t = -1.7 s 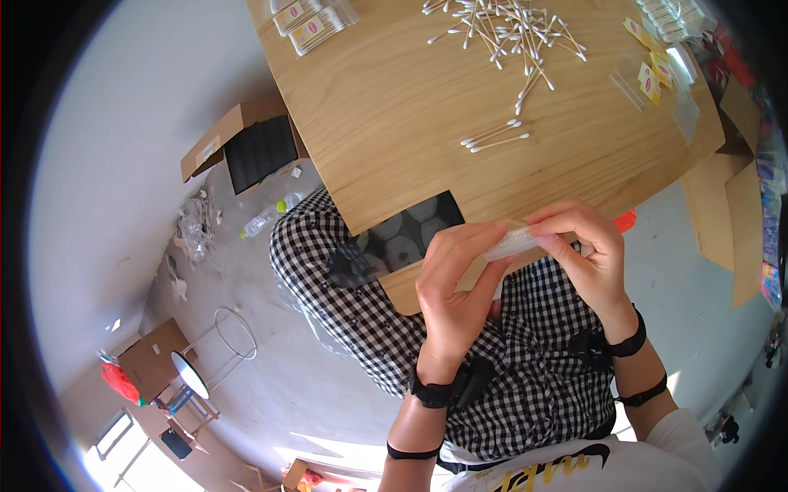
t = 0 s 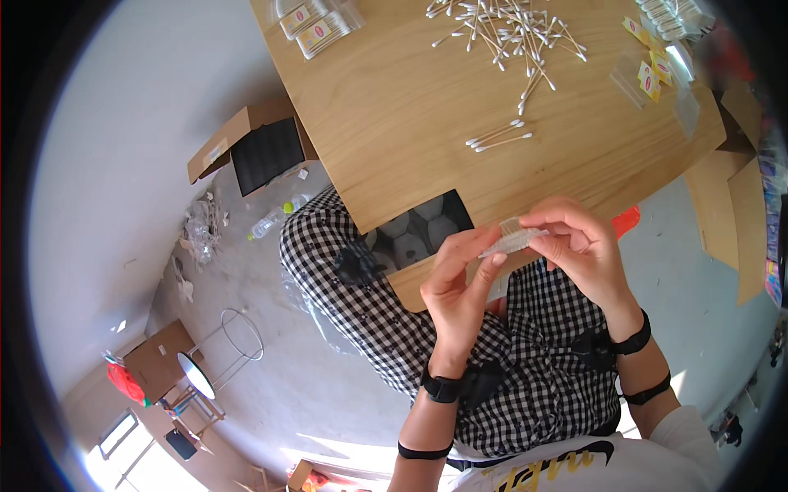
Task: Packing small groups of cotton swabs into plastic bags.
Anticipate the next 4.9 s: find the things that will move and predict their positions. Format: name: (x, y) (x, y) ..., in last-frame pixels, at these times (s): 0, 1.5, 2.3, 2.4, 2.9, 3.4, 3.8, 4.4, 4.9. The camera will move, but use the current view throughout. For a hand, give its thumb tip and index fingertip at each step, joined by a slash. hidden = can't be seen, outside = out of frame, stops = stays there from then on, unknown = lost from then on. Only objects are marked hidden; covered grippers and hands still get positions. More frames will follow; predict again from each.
clear plastic zip bag: (512, 240) (554, 362) outside outside (581, 482) outside outside outside (592, 490)
thick bundle of cotton swabs with label: (512, 240) (554, 362) outside outside (580, 483) outside outside outside outside
left hand: (502, 253)/(498, 234) (558, 421)/(522, 343) outside outside (602, 489)/(598, 488) outside outside outside outside
right hand: (534, 236)/(529, 227) (612, 310)/(589, 309) (566, 443)/(530, 441) (565, 447)/(530, 443) (654, 422)/(596, 383) (591, 473)/(589, 455) (590, 483)/(586, 477) (587, 473)/(587, 469) (609, 469)/outside

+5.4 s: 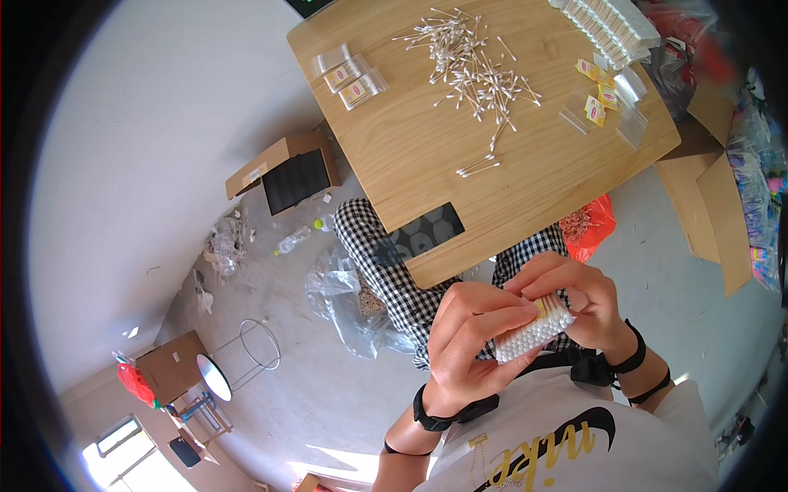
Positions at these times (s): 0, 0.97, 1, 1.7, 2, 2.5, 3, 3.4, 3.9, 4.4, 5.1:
clear plastic zip bag: (533, 327) (529, 327) (528, 328) (512, 314) (507, 292) (492, 252) (489, 244) (485, 246) (476, 239) (482, 247) (495, 219)
thick bundle of cotton swabs with label: (533, 328) (529, 329) (528, 329) (512, 314) (507, 292) (492, 253) (489, 245) (486, 248) (478, 241) (485, 251) (497, 215)
left hand: (539, 338)/(527, 310) (538, 334)/(527, 305) (537, 334)/(525, 306) (515, 322)/(505, 294) (505, 301)/(495, 276) (491, 263)/(485, 242) (489, 257)/(478, 234) (489, 259)/(478, 236) (484, 263)/(479, 242) (451, 238)/(451, 215) (479, 242)/(482, 239)
right hand: (535, 311)/(528, 294) (530, 312)/(522, 298) (531, 312)/(522, 298) (519, 306)/(511, 290) (514, 289)/(507, 271) (503, 248)/(494, 238) (498, 237)/(485, 228) (496, 243)/(483, 231) (495, 247)/(483, 236) (503, 251)/(499, 251) (507, 219)/(507, 193)

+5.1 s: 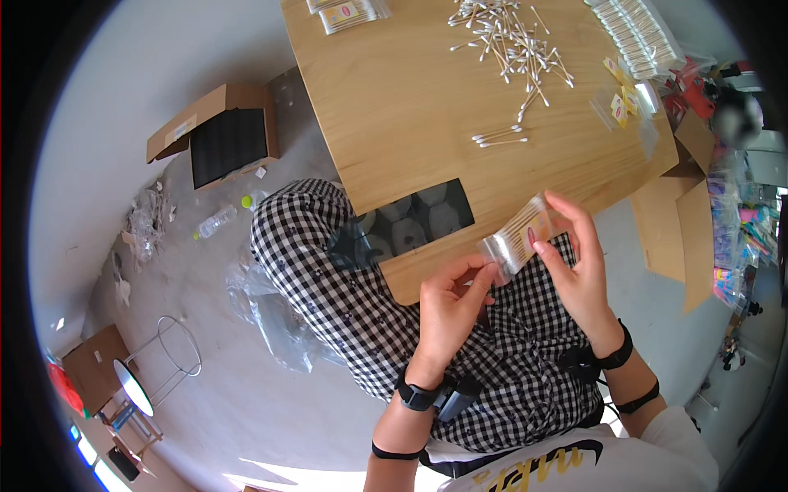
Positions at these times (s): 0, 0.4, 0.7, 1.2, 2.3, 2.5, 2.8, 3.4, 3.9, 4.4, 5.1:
clear plastic zip bag: (518, 240) (494, 245) (494, 251) (499, 257) (488, 220) (480, 177) (464, 162) (443, 146) (425, 125) (385, 81) (404, 45)
thick bundle of cotton swabs with label: (523, 235) (492, 243) (492, 250) (495, 255) (492, 220) (484, 176) (472, 161) (461, 145) (478, 125) (495, 145) (451, 98)
left hand: (489, 269)/(491, 264) (490, 274)/(492, 274) (503, 285)/(502, 279) (497, 279)/(490, 277) (438, 187)/(425, 227) (439, 146)/(425, 181) (435, 139)/(427, 171) (421, 129)/(414, 151) (379, 120)/(383, 135) (381, 135)/(353, 84) (392, 134)/(370, 92)
right hand: (538, 243)/(547, 206) (500, 287)/(507, 273) (517, 279)/(521, 275) (518, 251)/(511, 240) (531, 188)/(505, 192) (526, 146)/(494, 156) (506, 122)/(479, 141) (484, 106)/(461, 127) (510, 91)/(496, 112) (514, 110)/(508, 128) (426, 77)/(431, 56)

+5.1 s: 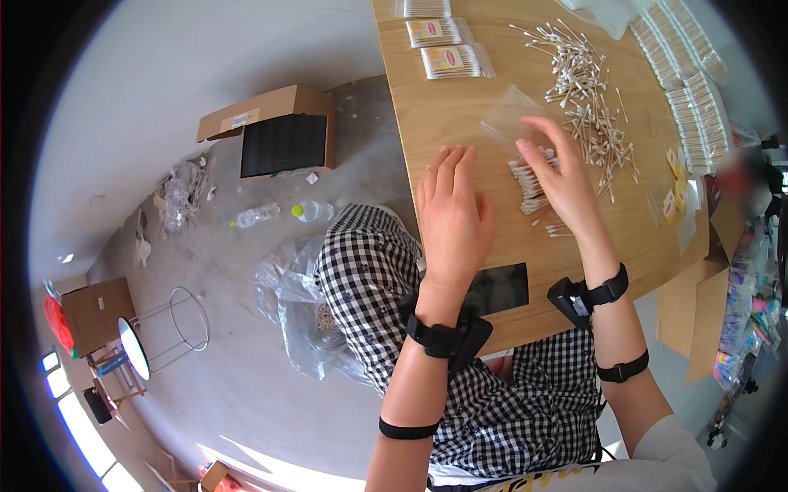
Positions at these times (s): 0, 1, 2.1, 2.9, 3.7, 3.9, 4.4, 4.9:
clear plastic zip bag: (511, 116) (504, 423) (379, 325) hidden hidden hidden hidden hidden
small row of cotton swabs: (558, 230) (558, 230) (558, 230) (558, 230) (551, 222) (543, 224) (563, 254) (554, 251)
left hand: (476, 195)/(467, 151) (520, 415)/(512, 383) (388, 337)/(375, 319) (408, 296)/(412, 244) (461, 329)/(457, 276) (499, 322)/(500, 276) (544, 277)/(555, 240) (578, 293)/(560, 228)
right hand: (520, 148)/(527, 126) (519, 429)/(512, 429) (532, 433)/(534, 430) (544, 391)/(545, 380) (554, 231)/(550, 211) (556, 231)/(552, 212) (570, 269)/(573, 245) (601, 265)/(607, 245)

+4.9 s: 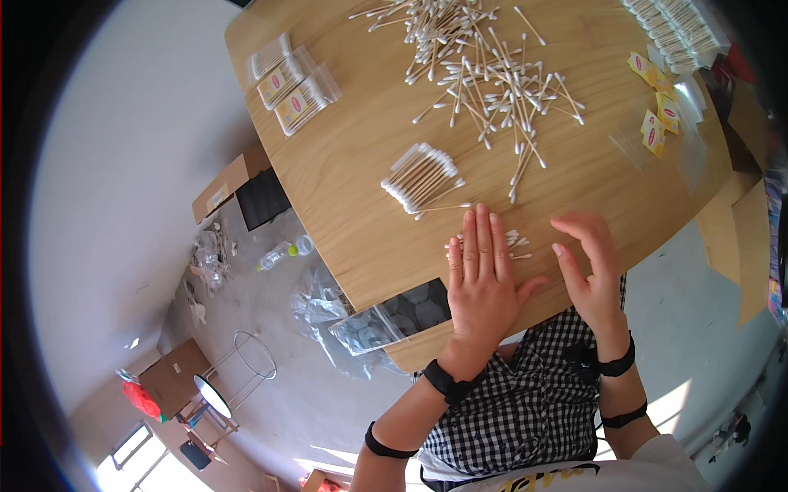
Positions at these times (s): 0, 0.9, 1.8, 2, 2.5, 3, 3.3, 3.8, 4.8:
small row of cotton swabs: (492, 246) (487, 254) (486, 268) (489, 266) (488, 267) (487, 269) (483, 269) (487, 265) (492, 272)
left hand: (541, 281)/(490, 220) (528, 282)/(469, 230) (499, 311)/(461, 250) (505, 313)/(469, 258) unknown
right hand: (553, 250)/(552, 227) (544, 261)/(541, 246) (516, 302)/(520, 262) (510, 286)/(522, 241) (549, 274)/(550, 244) (544, 267)/(537, 224) (556, 266)/(533, 214) (554, 264)/(520, 209) (543, 271)/(523, 222)

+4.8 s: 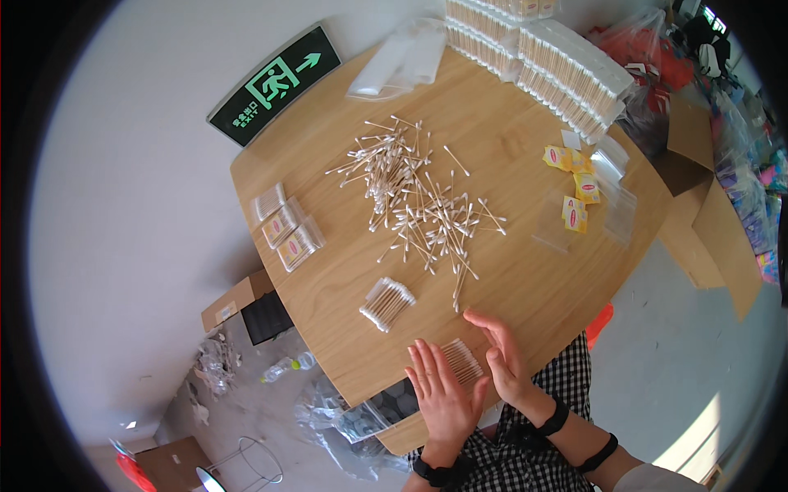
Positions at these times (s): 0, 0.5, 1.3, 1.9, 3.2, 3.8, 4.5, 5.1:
single cotton swab: hidden hidden hidden hidden (467, 360) (595, 340) hidden hidden
left hand: (482, 377)/(426, 347) (501, 374)/(442, 341) unknown
right hand: (489, 351)/(472, 317) (504, 338)/(495, 323) (499, 357)/(495, 365) (501, 353)/(492, 360) (486, 358)/(489, 356) (620, 342)/(623, 335) (497, 346)/(494, 359) (497, 354)/(495, 364)

